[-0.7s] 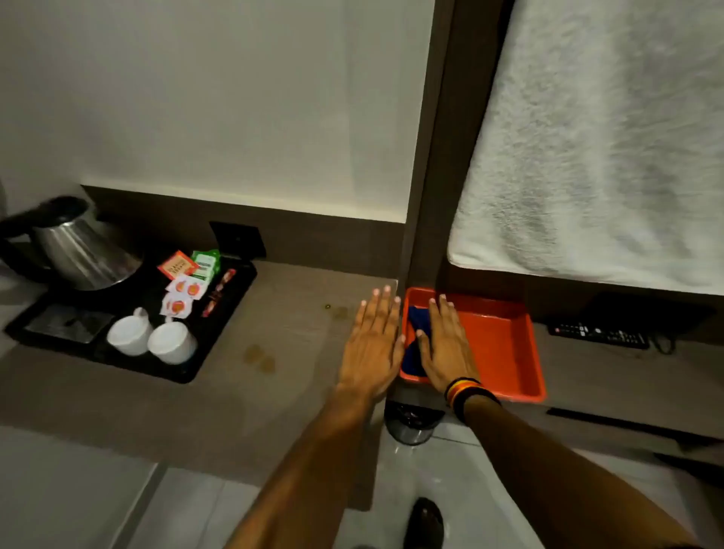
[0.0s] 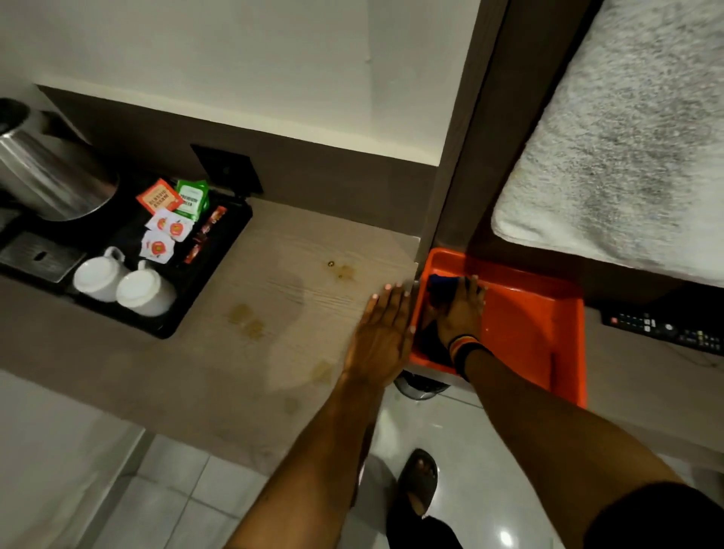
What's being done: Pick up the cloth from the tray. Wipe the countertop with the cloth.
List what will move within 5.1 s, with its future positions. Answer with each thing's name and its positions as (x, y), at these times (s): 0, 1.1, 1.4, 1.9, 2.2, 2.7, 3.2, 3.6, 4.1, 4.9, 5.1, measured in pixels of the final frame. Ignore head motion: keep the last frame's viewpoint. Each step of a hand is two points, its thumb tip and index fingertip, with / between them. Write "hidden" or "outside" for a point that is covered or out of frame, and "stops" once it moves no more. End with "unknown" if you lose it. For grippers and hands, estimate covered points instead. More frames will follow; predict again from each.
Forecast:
blue cloth: (437, 317) (278, 409) (306, 394) (285, 372) (229, 356) (251, 405) (257, 444) (244, 417) (303, 359) (281, 295) (293, 336)
left hand: (411, 325)/(406, 289) (208, 399)/(184, 366) (206, 400)/(186, 365) (201, 375)/(183, 346) (202, 373)/(183, 343) (192, 380)/(180, 356) (196, 374)/(178, 342) (205, 378)/(193, 349) (219, 351)/(209, 325) (224, 344)/(214, 311) (218, 348)/(211, 316)
right hand: (440, 301)/(466, 277) (272, 390)/(275, 353) (306, 367)/(305, 334) (286, 343)/(290, 317) (220, 343)/(220, 317) (249, 385)/(242, 359) (260, 419)/(249, 389) (244, 392)/(239, 363) (310, 333)/(312, 307) (285, 273)/(287, 251) (298, 312)/(296, 289)

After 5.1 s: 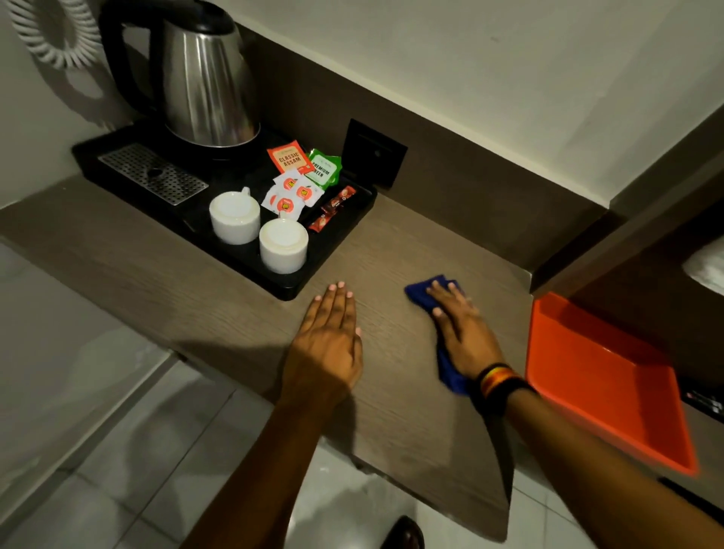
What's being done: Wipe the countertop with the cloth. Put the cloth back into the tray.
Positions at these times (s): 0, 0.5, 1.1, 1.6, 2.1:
blue cloth: (445, 333) (393, 334) (374, 351) (500, 432) (542, 343)
left hand: (356, 326)/(348, 290) (318, 341)/(312, 307) (316, 335)/(307, 297) (385, 364)/(376, 320) (527, 328)/(525, 296)
right hand: (436, 311)/(429, 288) (387, 312)/(378, 288) (364, 333)/(354, 305) (510, 403)/(505, 369) (572, 324)/(574, 309)

